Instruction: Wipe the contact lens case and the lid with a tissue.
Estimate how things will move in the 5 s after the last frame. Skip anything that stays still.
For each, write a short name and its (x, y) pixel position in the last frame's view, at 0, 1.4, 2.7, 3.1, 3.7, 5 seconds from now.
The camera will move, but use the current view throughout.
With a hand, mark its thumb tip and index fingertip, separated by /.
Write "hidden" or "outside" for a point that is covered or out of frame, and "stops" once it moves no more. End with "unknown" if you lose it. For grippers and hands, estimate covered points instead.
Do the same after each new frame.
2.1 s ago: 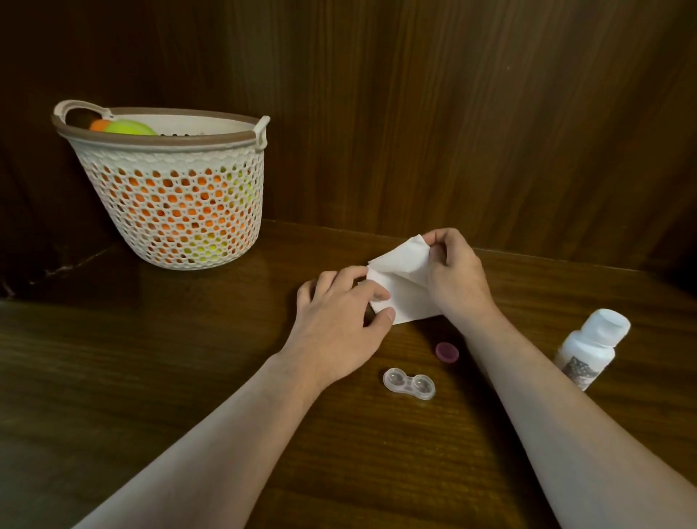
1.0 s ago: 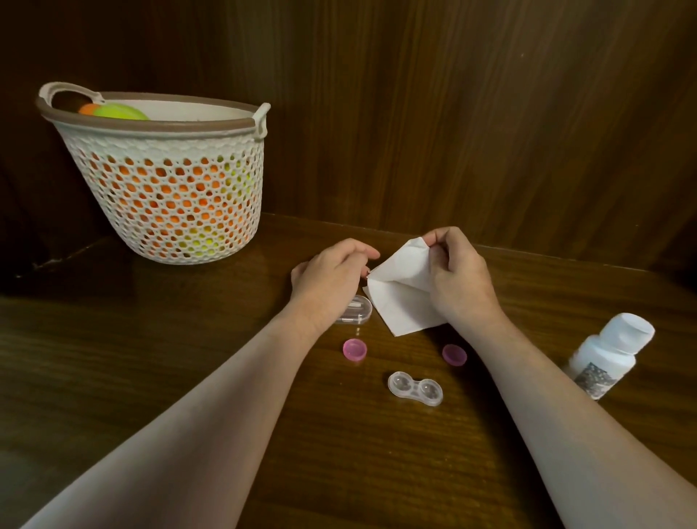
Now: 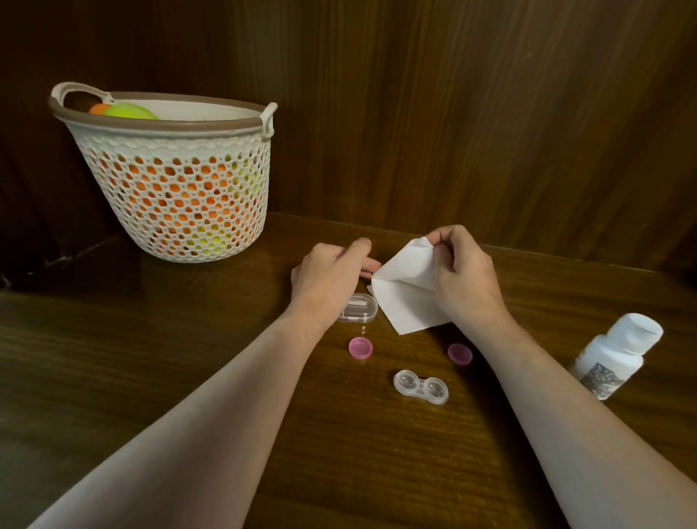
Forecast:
white tissue: (411, 268) (400, 302) (441, 244) (471, 230) (494, 229) (517, 427)
white tissue: (411, 310) (411, 310) (441, 313) (442, 306) (451, 312) (451, 312)
left hand: (363, 236)/(382, 266) (379, 266)/(367, 246) (410, 316)/(405, 241) (403, 305)/(398, 234) (436, 269)/(426, 252) (522, 362)/(478, 299)
right hand: (441, 244)/(426, 241) (386, 288)/(381, 274) (482, 202)/(470, 205) (536, 189)/(522, 181) (584, 194)/(580, 183) (554, 386)/(501, 400)

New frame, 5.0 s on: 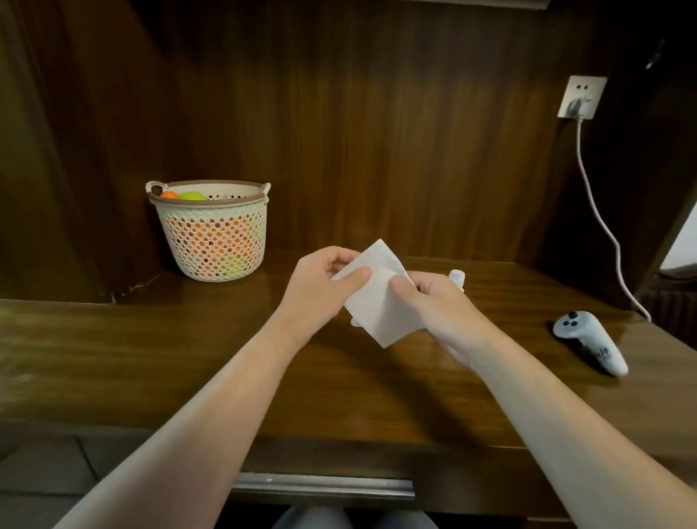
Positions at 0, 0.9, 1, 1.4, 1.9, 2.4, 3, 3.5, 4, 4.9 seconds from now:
white tissue: (380, 293) (402, 288) (399, 284) (389, 282) (374, 297) (373, 304) (378, 304) (381, 311) (380, 315) (380, 291)
clear contact lens case: (356, 323) (356, 323) (366, 323) (368, 299) (359, 281) (355, 279) (359, 284) (361, 287) (360, 293) (356, 284)
left hand: (372, 266)/(364, 254) (371, 317)/(364, 302) (367, 317)/(363, 308) (365, 305)/(362, 299) (358, 288)/(351, 277) (358, 279)/(353, 269) (354, 276)/(357, 276) (359, 282)/(362, 277) (357, 285)/(359, 282) (354, 278)/(355, 276)
right hand: (388, 277)/(378, 290) (405, 267)/(411, 268) (403, 263)/(407, 264) (389, 267)/(393, 267) (374, 274)/(375, 275) (367, 283)/(364, 280) (371, 288)/(370, 279) (365, 288)/(365, 281) (363, 297)/(364, 291) (363, 299)/(366, 290)

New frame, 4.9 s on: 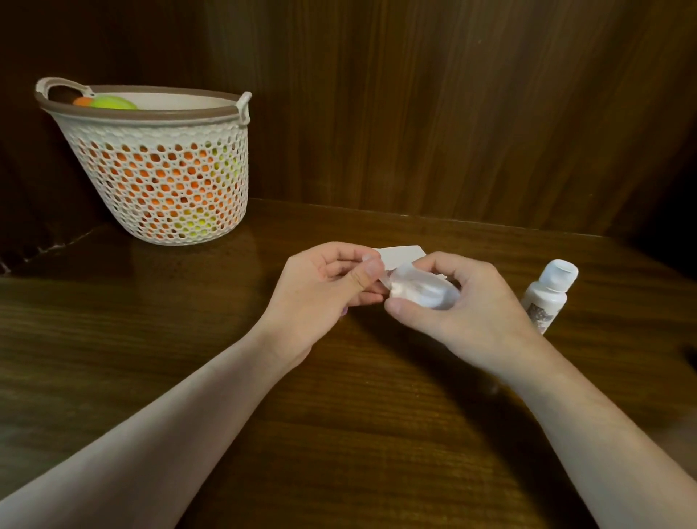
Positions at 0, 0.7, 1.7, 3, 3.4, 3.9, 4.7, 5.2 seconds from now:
white tissue: (420, 288) (422, 306) (425, 294) (445, 265) (426, 270) (426, 266) (442, 271) (417, 281)
clear contact lens case: (380, 273) (387, 277) (388, 269) (387, 262) (408, 285) (400, 277) (405, 274) (382, 270)
left hand: (377, 263)/(378, 256) (388, 277)/(389, 267) (380, 268)/(388, 259) (373, 249)/(385, 256) (391, 272)/(417, 272) (384, 260)/(405, 261) (390, 264)/(398, 257) (375, 259)/(398, 257)
right hand: (389, 300)/(396, 283) (394, 288)/(399, 279) (398, 274)/(401, 258) (436, 245)/(426, 238) (435, 249)/(411, 251) (436, 245)/(436, 243) (434, 243)/(449, 237) (398, 268)/(383, 258)

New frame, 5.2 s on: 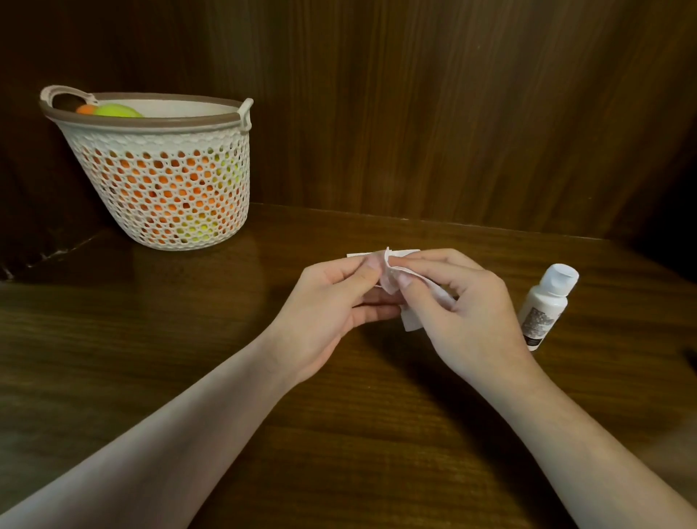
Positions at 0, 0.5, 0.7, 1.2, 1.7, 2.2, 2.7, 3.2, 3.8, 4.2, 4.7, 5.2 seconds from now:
white tissue: (418, 286) (412, 280) (418, 285) (413, 272) (417, 290) (418, 291) (419, 296) (422, 296) (419, 282) (421, 288) (428, 275) (428, 299)
clear contact lens case: (383, 275) (385, 278) (390, 284) (391, 290) (392, 286) (395, 286) (400, 285) (402, 288) (395, 280) (394, 292) (375, 261) (395, 280)
left hand: (377, 264)/(399, 262) (378, 274)/(392, 282) (381, 282)/(402, 290) (384, 281)/(405, 284) (386, 275)/(410, 276) (386, 279)/(401, 265) (390, 284)/(407, 263) (391, 287)/(404, 259) (385, 278)/(396, 255) (383, 288)/(407, 284) (371, 261)/(384, 249) (393, 270)/(416, 265)
right hand: (400, 273)/(385, 263) (399, 284)/(380, 269) (403, 275)/(389, 269) (403, 288)/(391, 277) (405, 268)/(399, 261) (405, 267)/(393, 266) (406, 271)/(398, 269) (403, 270)/(401, 272) (410, 263)/(399, 249) (407, 269)/(401, 265) (450, 242)/(432, 240) (436, 260)/(434, 246)

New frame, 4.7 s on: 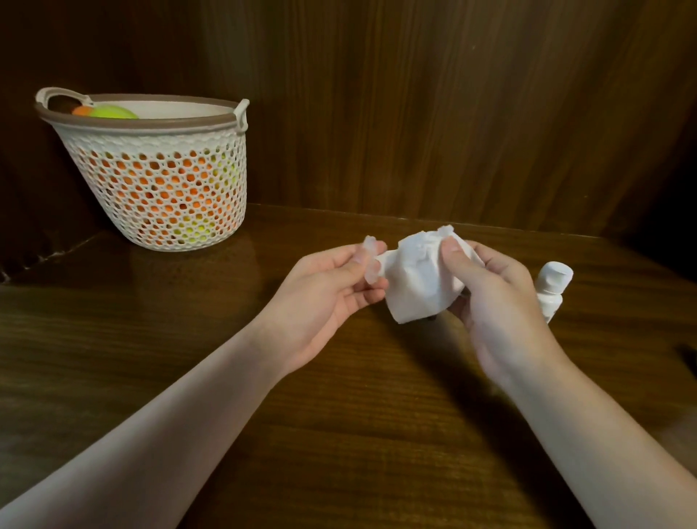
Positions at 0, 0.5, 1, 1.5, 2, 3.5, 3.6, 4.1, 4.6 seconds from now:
white tissue: (425, 274) (424, 298) (429, 305) (432, 286) (394, 275) (397, 280) (403, 280) (399, 267) (412, 263)
clear contact lens case: (371, 261) (391, 279) (396, 290) (376, 265) (382, 285) (387, 284) (392, 282) (378, 263) (392, 263)
left hand: (368, 260)/(381, 248) (389, 269)/(412, 264) (401, 282)/(421, 276) (379, 255)/(383, 248) (385, 300)/(391, 272) (386, 289)/(402, 270) (388, 287)/(401, 270) (375, 267)/(388, 259) (374, 260)/(389, 255)
right hand: (446, 241)/(428, 239) (433, 259)/(430, 245) (422, 248)/(423, 257) (444, 239)/(452, 243) (389, 281)/(372, 258) (406, 268)/(404, 259) (408, 267)/(407, 260) (407, 272)/(404, 250) (420, 276)/(403, 263)

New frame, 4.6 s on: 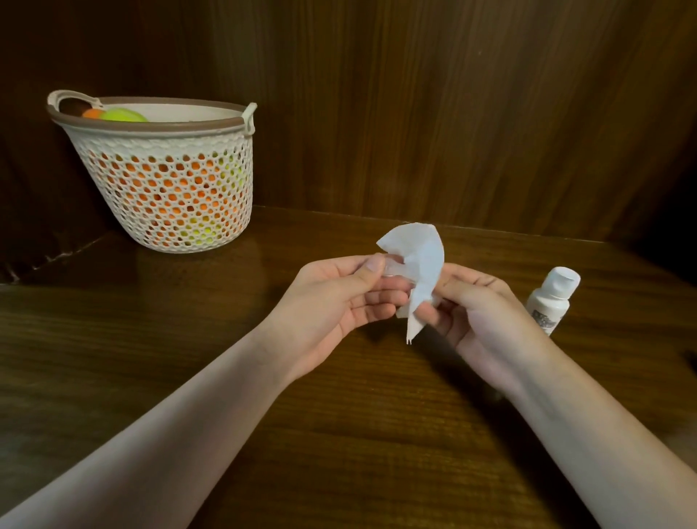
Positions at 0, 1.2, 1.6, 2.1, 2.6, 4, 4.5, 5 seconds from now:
white tissue: (419, 267) (423, 250) (399, 272) (399, 261) (381, 274) (401, 256) (413, 263) (394, 277)
clear contact lens case: (399, 267) (380, 248) (369, 250) (369, 277) (384, 274) hidden (398, 271) (393, 271)
left hand: (381, 264)/(396, 258) (359, 237)/(374, 249) (360, 245)/(380, 253) (373, 257)/(384, 256) (392, 292)/(392, 257) (385, 264)/(396, 256) (382, 265)/(398, 261) (370, 263)/(389, 265)
right hand: (427, 280)/(409, 267) (437, 256)/(429, 246) (413, 272)/(400, 266) (422, 264)/(412, 256) (390, 286)/(393, 255) (405, 271)/(402, 256) (421, 266)/(424, 259) (412, 274)/(395, 269)

